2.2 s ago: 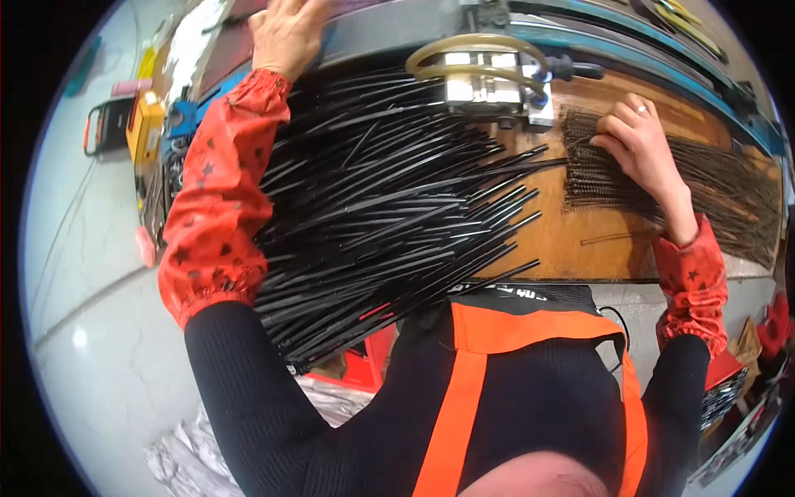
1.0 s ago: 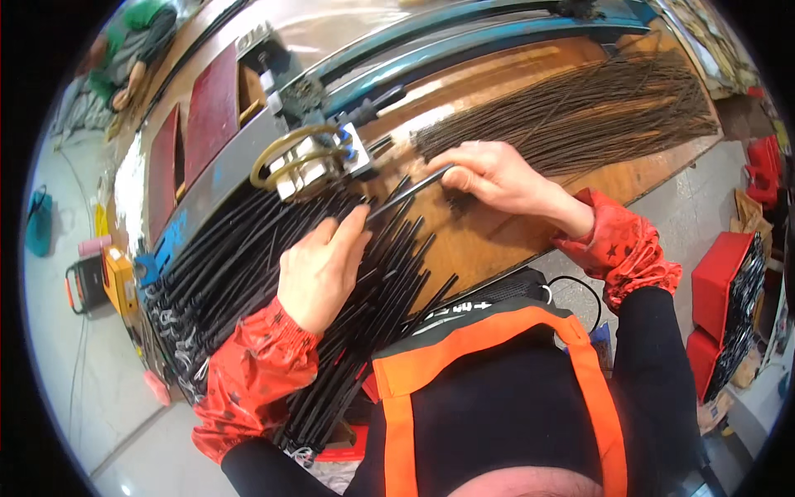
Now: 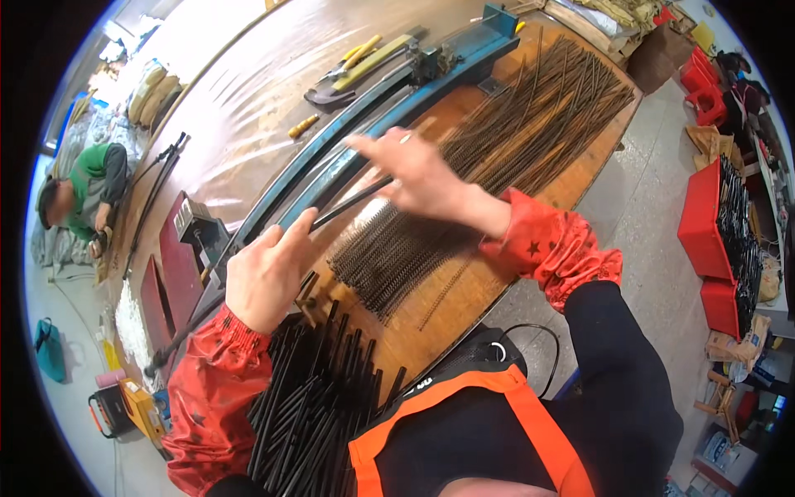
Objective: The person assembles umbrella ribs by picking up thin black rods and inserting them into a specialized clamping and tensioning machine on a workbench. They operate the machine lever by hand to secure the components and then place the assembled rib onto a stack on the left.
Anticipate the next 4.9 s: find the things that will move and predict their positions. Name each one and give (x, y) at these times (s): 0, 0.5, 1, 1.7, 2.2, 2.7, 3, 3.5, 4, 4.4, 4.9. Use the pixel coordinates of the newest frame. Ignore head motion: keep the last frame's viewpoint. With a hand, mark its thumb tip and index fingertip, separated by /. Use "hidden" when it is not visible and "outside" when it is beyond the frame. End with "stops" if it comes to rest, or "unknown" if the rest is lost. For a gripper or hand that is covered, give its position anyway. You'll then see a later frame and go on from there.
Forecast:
black umbrella shaft: (261, 263) (230, 285) (143, 301) (153, 382) (162, 366) (189, 314) (192, 318) (198, 306) (200, 293) (167, 316) hidden
long thin coil spring: (419, 134) (335, 206) (179, 172) (125, 279) hidden hidden hidden hidden hidden hidden hidden
black sliding machine carriage: (431, 63) (431, 63) (431, 63) (431, 63) (431, 63) (437, 56) (431, 52) (319, 157) (432, 61) stops
thin steel push rod: hidden hidden hidden (280, 183) (287, 153) (340, 133) (327, 133) hidden hidden hidden hidden
left hand: (293, 242)/(303, 211) (252, 273)/(263, 242) (146, 304)/(137, 279) (155, 380)/(142, 367) (168, 364)/(156, 348) (210, 272)/(207, 269) (219, 275)/(210, 279) (216, 273)/(214, 270) (214, 270)/(210, 268) (184, 295)/(178, 283) (269, 385)/(264, 379)
right hand: (373, 181)/(358, 136) (343, 217)/(327, 198) (370, 160)/(365, 149) (219, 268)/(217, 263) (304, 138)/(301, 140) (404, 78)/(395, 73) (389, 82)/(383, 78) (343, 200)/(325, 190) (311, 237)/(300, 228) (350, 244)/(355, 230) (344, 236)/(349, 224)

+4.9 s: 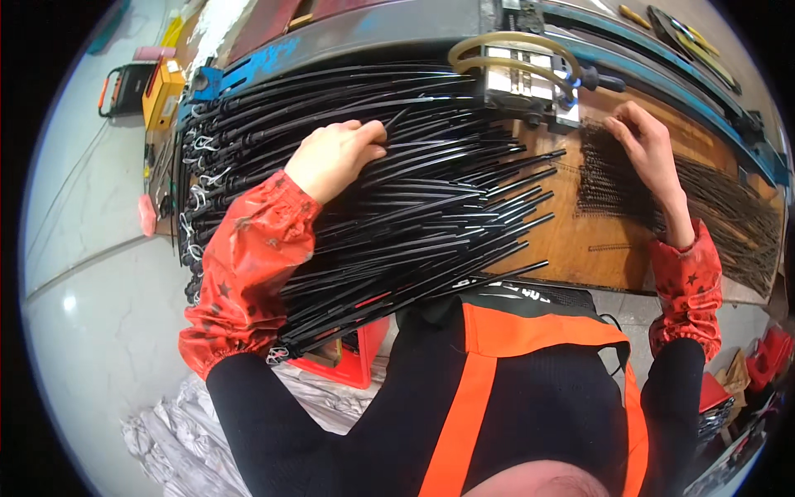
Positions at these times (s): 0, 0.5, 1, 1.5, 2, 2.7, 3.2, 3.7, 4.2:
black umbrella shaft: (363, 147) (428, 155) (495, 150) (633, 67) (653, 91) (615, 42) (562, 15) (526, 16) outside
long thin coil spring: hidden (649, 194) (663, 190) (719, 186) (731, 193) (712, 140) (695, 117) (661, 97) outside
left hand: (380, 151)/(378, 141) (461, 170)/(488, 146) (502, 161)/(520, 145) (648, 101)/(667, 101) (665, 125)/(681, 122) (626, 53)/(651, 54) (579, 38)/(611, 32) (549, 40)/(587, 34) outside
right hand: (609, 124)/(616, 122) (591, 183)/(594, 172) (615, 178)/(618, 152) (704, 161)/(714, 142) (753, 191)/(755, 196) (709, 164)/(707, 147) (707, 145)/(706, 142) (672, 124)/(680, 108) (690, 117)/(694, 102)

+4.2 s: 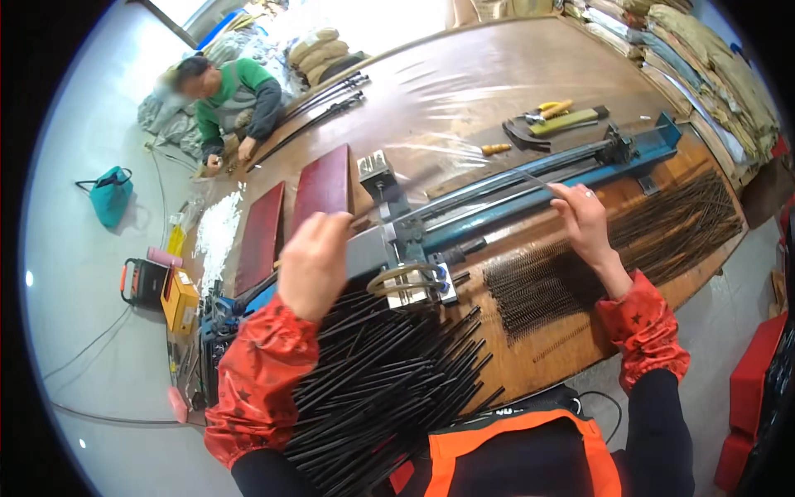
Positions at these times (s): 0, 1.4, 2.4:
black umbrella shaft: (311, 248) (311, 254) (330, 251)
black sliding machine carriage: (616, 148) (606, 140) (508, 185)
thin steel push rod: (547, 185) (509, 166) (459, 197)
left hand: (337, 237)/(345, 215) (363, 234)/(361, 222) (376, 232)/(366, 235)
right hand: (557, 200)/(552, 185) (560, 153)/(559, 149) (511, 224)/(504, 206)

